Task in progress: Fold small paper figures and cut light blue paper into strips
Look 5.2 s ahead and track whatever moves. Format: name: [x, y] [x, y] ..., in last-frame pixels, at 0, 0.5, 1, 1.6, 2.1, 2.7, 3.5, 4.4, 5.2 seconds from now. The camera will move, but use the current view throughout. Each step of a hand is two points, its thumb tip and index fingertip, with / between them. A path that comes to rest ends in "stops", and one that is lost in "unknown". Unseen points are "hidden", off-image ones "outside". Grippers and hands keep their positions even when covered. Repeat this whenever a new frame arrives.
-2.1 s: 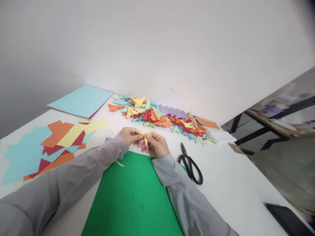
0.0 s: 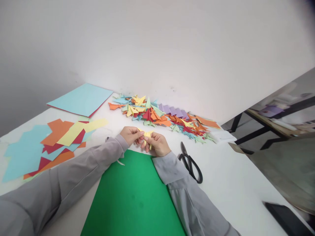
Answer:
left hand: [147, 132]/[142, 138] [147, 132]/[142, 137] [148, 132]/[142, 137] [146, 129]/[142, 135] [141, 132]/[141, 132] [140, 131]/[141, 133] [139, 131]/[141, 133] [143, 130]/[141, 134] [143, 126]/[140, 133]

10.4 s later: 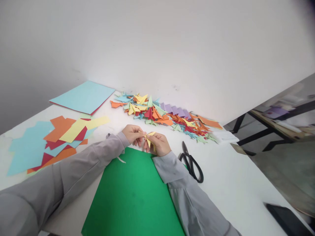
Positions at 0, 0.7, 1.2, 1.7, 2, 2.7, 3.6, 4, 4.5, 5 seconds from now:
small folded yellow paper figure: [149, 136] [145, 134] [145, 135] [147, 135] [148, 135] [148, 136] [149, 135] [148, 137] [145, 131] [142, 132]
left hand: [149, 134]/[143, 137] [148, 128]/[140, 131] [151, 135]/[142, 136] [147, 128]/[141, 133] [147, 127]/[142, 134] [142, 127]/[141, 132] [145, 129]/[143, 136] [145, 127]/[142, 134] [146, 127]/[142, 126] [148, 133]/[142, 131]
right hand: [145, 135]/[145, 142] [145, 135]/[148, 142] [143, 136]/[147, 142] [147, 135]/[150, 142] [144, 134]/[145, 138] [144, 134]/[144, 138] [145, 134]/[145, 137] [149, 130]/[147, 139] [146, 134]/[145, 138] [146, 134]/[145, 140]

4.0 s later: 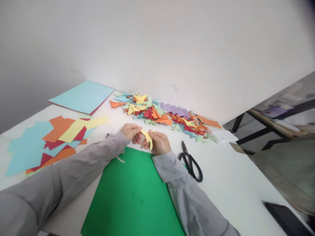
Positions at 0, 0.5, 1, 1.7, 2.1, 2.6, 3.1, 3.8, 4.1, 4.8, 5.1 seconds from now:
small folded yellow paper figure: [147, 136] [144, 131] [141, 132] [143, 133] stops
left hand: [144, 127]/[142, 133] [146, 127]/[141, 126] [147, 133]/[142, 131] [147, 134]/[143, 133] [147, 136]/[145, 133] [145, 136]/[145, 130] [145, 136]/[145, 130] [144, 136]/[144, 130] [145, 136]/[144, 130] [147, 134]/[144, 129] [146, 134]/[143, 128]
right hand: [148, 130]/[146, 139] [146, 133]/[144, 138] [145, 134]/[144, 140] [145, 132]/[146, 140] [145, 131]/[146, 142] [144, 135]/[145, 141] [146, 136]/[146, 141] [147, 136]/[146, 141] [144, 135]/[146, 141] [145, 134]/[145, 140] [147, 131]/[147, 139]

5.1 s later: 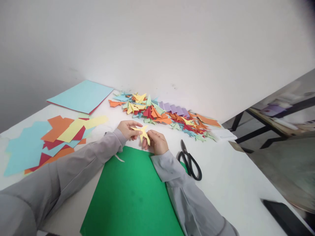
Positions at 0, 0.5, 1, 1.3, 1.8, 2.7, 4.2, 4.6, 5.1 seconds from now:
left hand: [145, 133]/[142, 127] [145, 135]/[143, 129] [146, 132]/[143, 125] [145, 131]/[142, 125] [145, 131]/[143, 127] [144, 125]/[143, 128] [145, 131]/[142, 128] stops
right hand: [147, 130]/[146, 139] [143, 132]/[143, 140] [145, 130]/[145, 138] [144, 132]/[144, 140] [142, 133]/[145, 141] [142, 135]/[144, 140] [140, 136]/[143, 142] [140, 135]/[143, 139] [144, 133]/[143, 138]

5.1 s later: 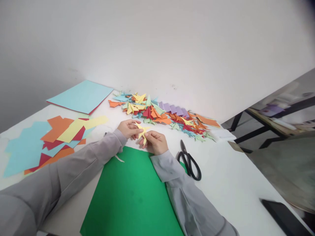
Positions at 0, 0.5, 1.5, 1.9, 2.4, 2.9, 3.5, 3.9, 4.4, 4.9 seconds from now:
left hand: [146, 131]/[141, 124] [143, 131]/[137, 119] [144, 128]/[140, 126] [146, 134]/[143, 130] stops
right hand: [143, 133]/[143, 138] [145, 132]/[144, 137] [154, 126]/[153, 127] [145, 132]/[146, 132] [144, 135]/[146, 133] [145, 134]/[148, 132] [144, 135]/[147, 135] stops

